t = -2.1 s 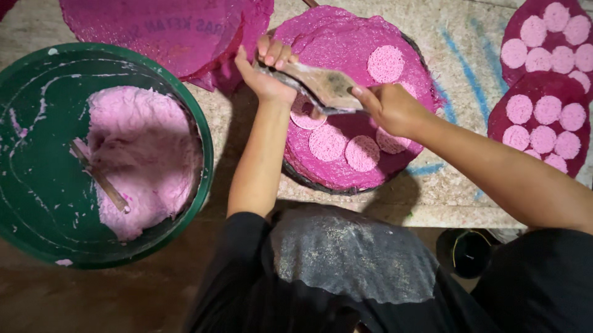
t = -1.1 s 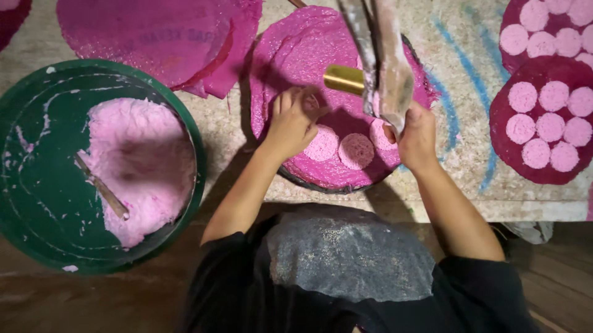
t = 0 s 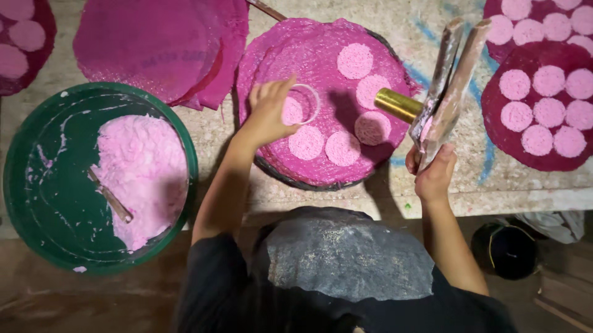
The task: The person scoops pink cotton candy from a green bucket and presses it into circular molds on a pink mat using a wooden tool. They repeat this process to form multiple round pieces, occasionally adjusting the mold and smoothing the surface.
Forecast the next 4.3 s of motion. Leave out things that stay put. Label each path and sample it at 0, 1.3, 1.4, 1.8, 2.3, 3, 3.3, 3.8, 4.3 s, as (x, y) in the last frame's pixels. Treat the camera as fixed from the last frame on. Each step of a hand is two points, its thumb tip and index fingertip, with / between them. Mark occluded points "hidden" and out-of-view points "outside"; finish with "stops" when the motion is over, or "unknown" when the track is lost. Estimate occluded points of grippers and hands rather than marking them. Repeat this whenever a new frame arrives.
wooden dough press with brass nozzle: (434, 111) (129, 250) (75, 253) (29, 227) (41, 227) (38, 221) (67, 200) (26, 205) (38, 182)
white ring mold: (300, 105) (332, 102) stops
wooden spatula: (110, 195) (110, 195) (110, 195) (96, 184) (106, 185) (123, 185) (86, 178) (32, 199) (78, 190)
left hand: (298, 132)/(293, 76) (68, 279)/(102, 245) (36, 293)/(76, 252) (61, 217)/(39, 214) (70, 212)/(43, 211) (68, 213)/outside (104, 206)/(48, 180) (58, 193)/outside (59, 181)/(11, 168)
right hand: (453, 148)/(415, 153) (208, 199)/(192, 178) (119, 141)/(117, 139) (111, 197)/(109, 177) (134, 191)/(142, 182) (153, 171)/(150, 172) (89, 188)/(74, 191) (106, 203)/(54, 188) (118, 199)/(99, 183)

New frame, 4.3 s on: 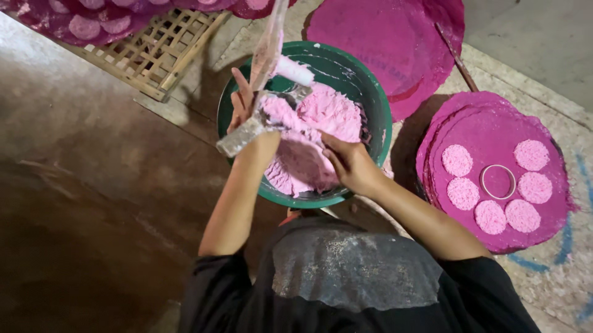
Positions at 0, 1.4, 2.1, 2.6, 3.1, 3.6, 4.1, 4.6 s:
wooden dough press with brass nozzle: (267, 102) (236, 113) (283, 113) (517, 256) (592, 235) (586, 203) (551, 176) (554, 180)
wooden spatula: (304, 128) (299, 115) (291, 151) (286, 170) stops
left hand: (277, 110)/(264, 81) (260, 125)/(241, 92) (292, 142)/(300, 139) (486, 258)/(499, 236) outside (553, 140)/(576, 134) (496, 110)/(513, 113) (508, 114)/(521, 120)
right hand: (326, 153)/(321, 133) (345, 132)/(331, 118) (360, 141)/(355, 94) outside outside/(575, 257) outside/(562, 251) (591, 200)/(550, 226) (589, 204)/(566, 234)

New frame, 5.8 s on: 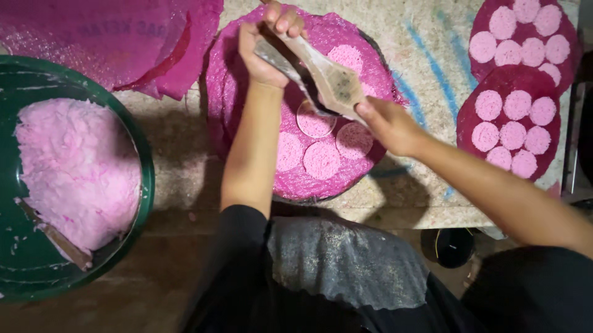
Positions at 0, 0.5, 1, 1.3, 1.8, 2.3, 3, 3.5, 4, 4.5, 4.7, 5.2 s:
wooden dough press with brass nozzle: (329, 83) (414, 107) (469, 152) (444, 146) (403, 136) (357, 118) (266, 92) (275, 74) (282, 82) (272, 71) (280, 86) (373, 106)
white ring mold: (316, 118) (315, 119) (283, 66) (283, 66) (261, 116) (272, 104) stops
round dark tray stacked with pink mats: (303, 109) (303, 109) (304, 111) (296, 116) stops
left hand: (254, 16)/(274, 16) (308, 143)/(331, 87) (245, 46)/(231, 22) (219, 121)/(214, 101) (272, 140)/(239, 91) (288, 107)/(258, 55) (154, 32)/(186, 49) (175, 8)/(202, 26) (191, 25)/(213, 39) (170, 6)/(201, 24) (202, 30)/(229, 24) (277, 127)/(284, 112)
right hand: (361, 103)/(359, 118) (443, 162)/(404, 130) (481, 205)/(441, 166) (457, 201)/(414, 161) (420, 189)/(384, 158) (383, 169)/(352, 162) (296, 100)/(307, 117) (312, 88)/(325, 95) (319, 88)/(330, 111) (310, 81)/(319, 97) (317, 102)/(323, 114) (394, 151)/(365, 138)

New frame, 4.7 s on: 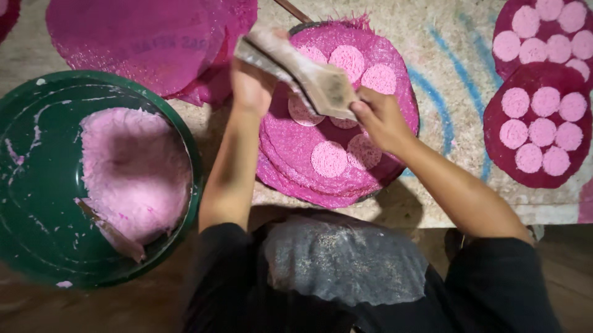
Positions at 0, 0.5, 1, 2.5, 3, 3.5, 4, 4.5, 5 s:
wooden dough press with brass nozzle: (317, 88) (407, 103) (416, 108) (414, 119) (421, 121) (391, 122) (310, 296) (114, 283) outside
white ring mold: (306, 108) (307, 107) (308, 106) (305, 106) (305, 118) (292, 142) (296, 134) stops
left hand: (245, 40)/(270, 33) (309, 128)/(316, 113) (313, 127)/(324, 110) (313, 128)/(299, 83) (314, 145)/(288, 97) (306, 168)/(285, 118) (304, 288)/(305, 270) (72, 301)/(84, 271) (27, 227)/(19, 224)
right hand: (353, 102)/(356, 114) (431, 145)/(398, 135) (436, 153)/(403, 140) (433, 160)/(400, 146) (437, 166)/(406, 152) (401, 174)/(391, 163) (366, 301)/(353, 245) (195, 266)/(196, 228) (117, 223)/(113, 205)

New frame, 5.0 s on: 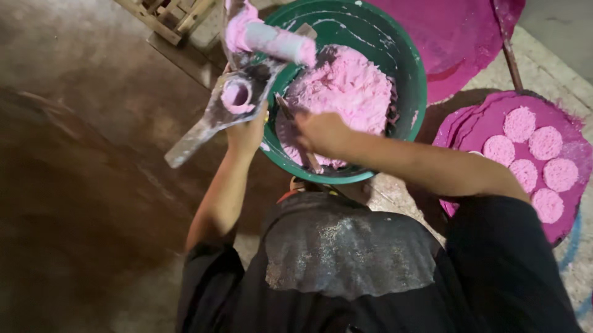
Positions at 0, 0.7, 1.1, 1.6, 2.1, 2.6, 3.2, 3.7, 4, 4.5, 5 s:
wooden dough press with brass nozzle: (239, 83) (243, 82) (282, 86) (345, 114) (300, 75) (286, 52) (522, 209) outside outside (542, 182) (531, 176)
wooden spatula: (298, 132) (318, 131) (379, 130) (418, 128) (345, 127) (338, 129) (303, 117) stops
left hand: (265, 96)/(260, 90) (266, 84)/(244, 58) (306, 89)/(283, 48) (350, 131)/(349, 87) (318, 82)/(299, 36) (310, 63)/(297, 31) (457, 232)/(469, 205) (587, 275)/outside outside (490, 104)/(505, 117) (480, 110)/(492, 119)
right hand: (300, 140)/(305, 124) (330, 142)/(340, 144) (426, 147)/(409, 137) (389, 146)/(379, 131) (372, 148)/(365, 123) (369, 150)/(357, 129) outside outside outside/(570, 254) (584, 202)/(541, 228) (568, 198)/(542, 219)

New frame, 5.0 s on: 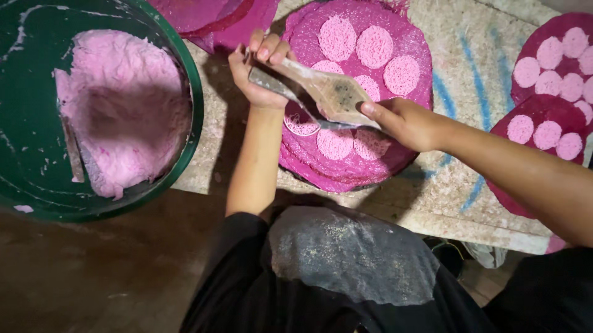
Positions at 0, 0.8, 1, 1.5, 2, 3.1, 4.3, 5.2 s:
wooden dough press with brass nozzle: (326, 97) (327, 92) (313, 86) (307, 97) (410, 109) outside outside outside
white ring mold: (302, 117) (302, 117) (302, 117) (302, 117) (304, 114) (243, 163) hidden (346, 212)
pink mesh mat with dough rounds: (357, 93) (357, 93) (357, 93) (357, 93) (357, 93) (357, 93) (355, 98) (519, 174)
left hand: (239, 47)/(254, 52) (239, 35)/(259, 45) (224, 22)/(246, 29) (224, 39)/(253, 34) (309, 139)/(296, 81) (254, 181)/(227, 134) (299, 78)/(292, 55) (550, 114)/(552, 110)
right hand: (363, 106)/(368, 131) (360, 102)/(364, 123) (353, 99)/(356, 125) (362, 126)/(340, 115) (440, 167)/(404, 141) (259, 12)/outside (426, 103)/(429, 103) outside

